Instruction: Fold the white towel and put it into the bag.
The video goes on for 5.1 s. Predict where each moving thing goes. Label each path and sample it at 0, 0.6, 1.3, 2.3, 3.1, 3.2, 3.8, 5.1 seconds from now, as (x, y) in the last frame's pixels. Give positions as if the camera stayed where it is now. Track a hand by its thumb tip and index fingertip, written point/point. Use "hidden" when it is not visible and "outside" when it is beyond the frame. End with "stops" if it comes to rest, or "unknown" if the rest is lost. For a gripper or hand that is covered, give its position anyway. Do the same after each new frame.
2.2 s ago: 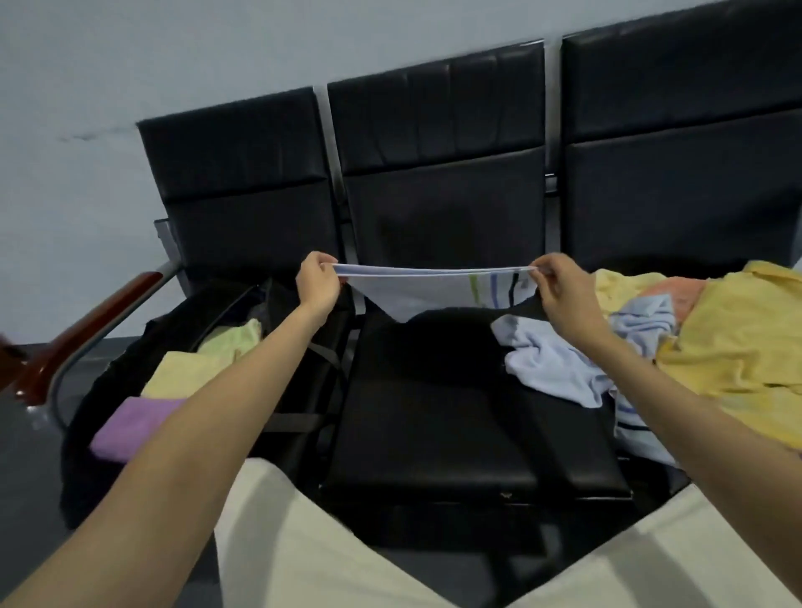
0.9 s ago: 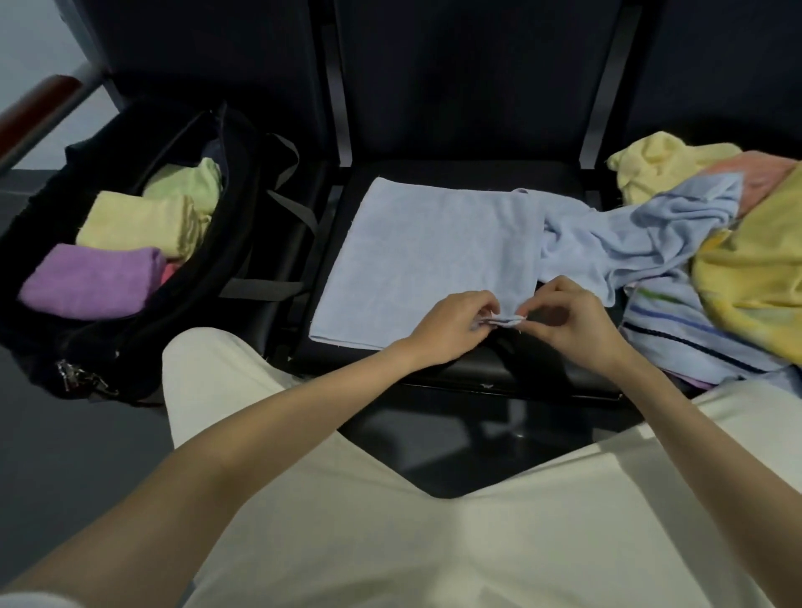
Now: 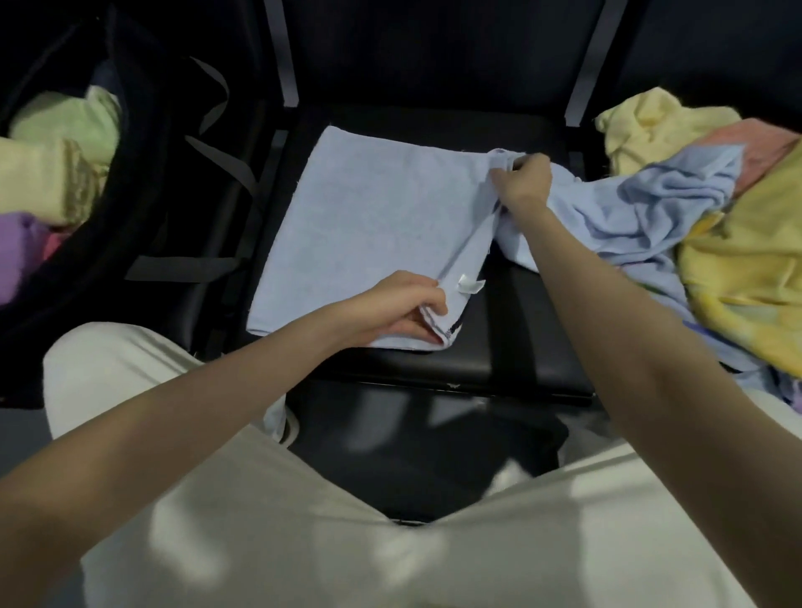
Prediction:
white towel with colored stripes: (382, 232) (304, 240) (307, 241) (337, 290) (349, 268) (349, 268) (362, 315) outside
left hand: (444, 315)/(445, 306) (285, 298)/(300, 288) (271, 305)/(245, 300) (295, 299)/(304, 301) (297, 336)/(310, 317) (304, 332)/(313, 319) (316, 279)/(316, 257) outside
right hand: (498, 171)/(514, 179) (349, 122)/(341, 134) (377, 259)/(393, 242) (422, 291)/(417, 289) (424, 329)/(410, 302) (418, 325)/(414, 309) (428, 272)/(428, 271) (75, 162)/(101, 156)

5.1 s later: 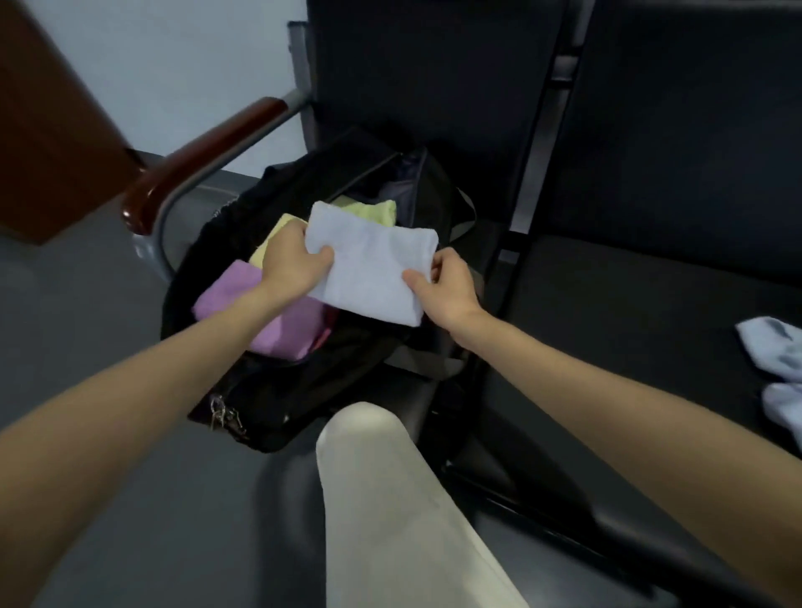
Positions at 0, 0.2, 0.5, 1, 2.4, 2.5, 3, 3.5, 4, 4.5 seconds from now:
white towel with colored stripes: (370, 266) (352, 218) (357, 205) (364, 218) hidden hidden (338, 206) stops
plain bluish-white towel: (779, 370) hidden hidden hidden (781, 389) (775, 390) (767, 389) (684, 391) (600, 393) (608, 391)
left hand: (328, 244)/(314, 239) (309, 198)/(300, 201) (322, 185)/(313, 191) (321, 202)/(314, 192) outside outside outside (686, 419)/(694, 426) (544, 420)/(564, 411) (664, 442)/(657, 448)
right hand: (408, 268)/(426, 266) (385, 217)/(397, 213) (381, 198)/(391, 193) (384, 222)/(400, 205) outside outside outside outside outside/(795, 497) outside

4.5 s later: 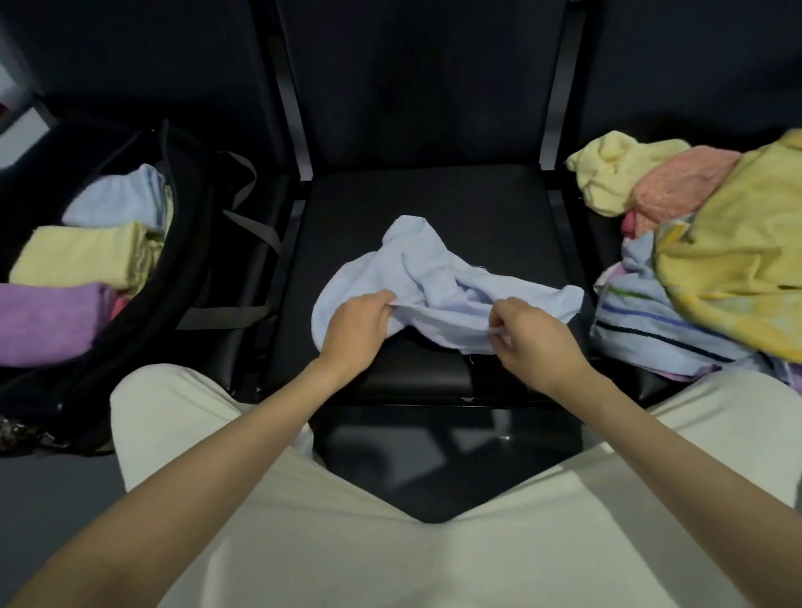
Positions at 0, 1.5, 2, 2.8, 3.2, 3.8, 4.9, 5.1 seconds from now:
plain bluish-white towel: (432, 291) (424, 296) (408, 296) (378, 270) (368, 254) (349, 255) (406, 145) (412, 88)
left hand: (387, 304)/(390, 311) (353, 188)/(359, 176) (315, 202)/(329, 198) (224, 164)/(226, 160) (159, 131)/(165, 114) (148, 149)/(173, 151) outside outside
right hand: (496, 329)/(497, 325) (519, 312)/(516, 325) (491, 323)/(480, 321) (484, 273)/(496, 281) (501, 245)/(510, 244) (510, 220)/(539, 234) outside outside

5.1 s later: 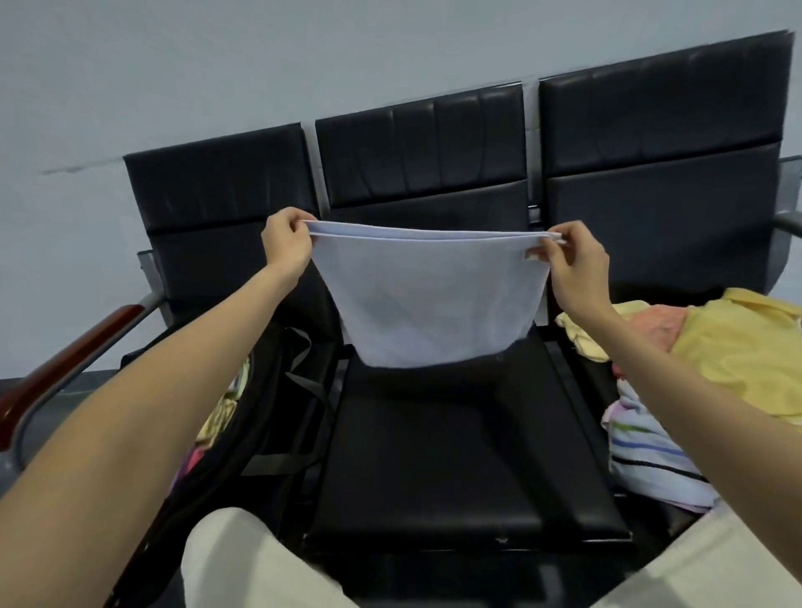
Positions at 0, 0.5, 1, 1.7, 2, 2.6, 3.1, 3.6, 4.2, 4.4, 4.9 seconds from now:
plain bluish-white towel: (430, 295) (439, 418) (438, 435) (435, 423) (429, 423) (451, 435) (413, 440) (410, 440) (421, 447) (425, 461) (422, 441)
left hand: (296, 224)/(314, 224) (316, 441)/(329, 444) (355, 507)/(363, 487) (494, 478)/(490, 475) (474, 478)/(474, 473) (476, 494)/(463, 484) (371, 492)/(370, 497) (349, 487)/(336, 497) (368, 517)/(351, 524) (375, 531)/(363, 537) (374, 438)/(377, 442)
right hand: (546, 237)/(545, 239) (525, 446)/(528, 444) (520, 498)/(519, 494) (541, 438)/(543, 458) (519, 384)/(532, 390) (532, 362)/(543, 368) (434, 342)/(434, 350) (411, 387)/(408, 390) (452, 520)/(471, 530) (474, 522)/(485, 523) (467, 436)/(460, 436)

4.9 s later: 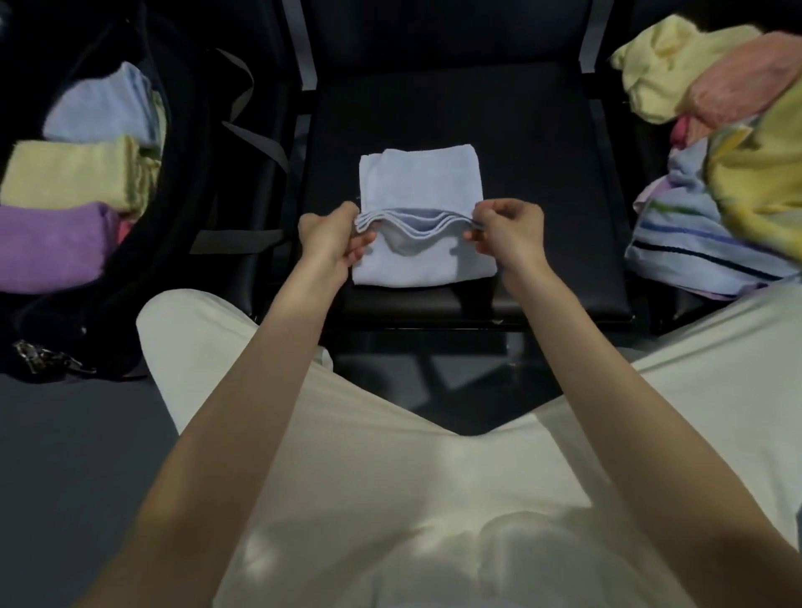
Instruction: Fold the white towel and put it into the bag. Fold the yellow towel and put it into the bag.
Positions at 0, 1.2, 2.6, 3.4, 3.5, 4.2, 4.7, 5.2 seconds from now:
plain bluish-white towel: (421, 219) (428, 264) (70, 195) outside (27, 243) (95, 234) stops
large yellow towel with patterned end: (762, 176) (762, 176) (762, 176) (762, 176) (762, 176) (762, 176) outside outside
left hand: (357, 214)/(361, 219) (358, 256)/(367, 249) (37, 188)/(32, 197) outside outside (422, 169)/(411, 122) (674, 200)/(694, 159) (759, 161)/(765, 163)
right hand: (480, 214)/(472, 214) (491, 247)/(487, 247) (157, 165)/(191, 167) (77, 234)/(94, 207) (96, 217)/(110, 188) (564, 197)/(590, 152) outside outside

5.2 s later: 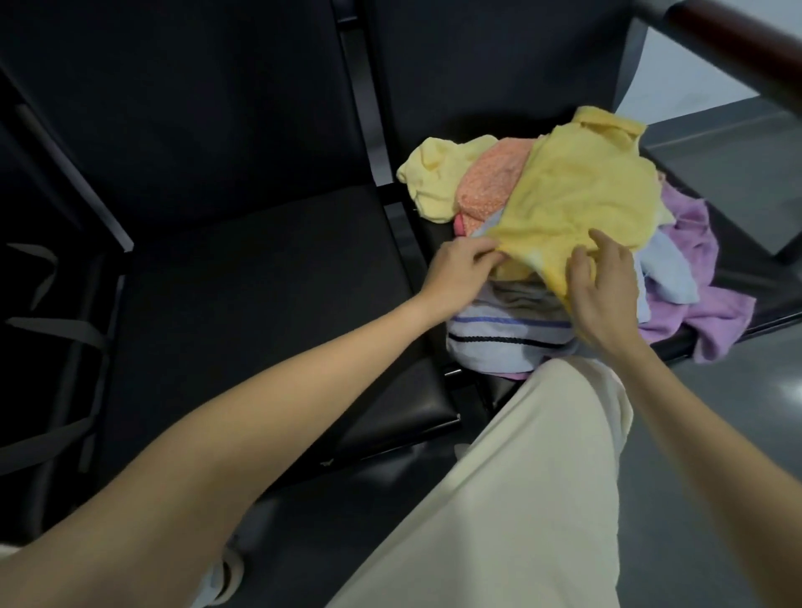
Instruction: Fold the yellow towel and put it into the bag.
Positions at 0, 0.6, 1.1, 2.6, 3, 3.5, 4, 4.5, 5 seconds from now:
large yellow towel with patterned end: (579, 207) (316, 290) (175, 359) (210, 331) (214, 345) (207, 349) (117, 368) (51, 403) outside
left hand: (495, 256)/(503, 254) (204, 281)/(228, 276) (108, 388)/(138, 367) (210, 313)/(198, 311) (210, 349)/(217, 334) (140, 302)/(154, 294) (106, 324)/(104, 318) (100, 337)/(100, 331) outside
right hand: (579, 248)/(595, 228) (445, 301)/(444, 258) (372, 343)/(366, 325) (346, 390)/(346, 377) (382, 396)/(365, 379) (337, 340)/(330, 339) (270, 410)/(284, 422) (157, 474)/(193, 455) (245, 342)/(243, 353)

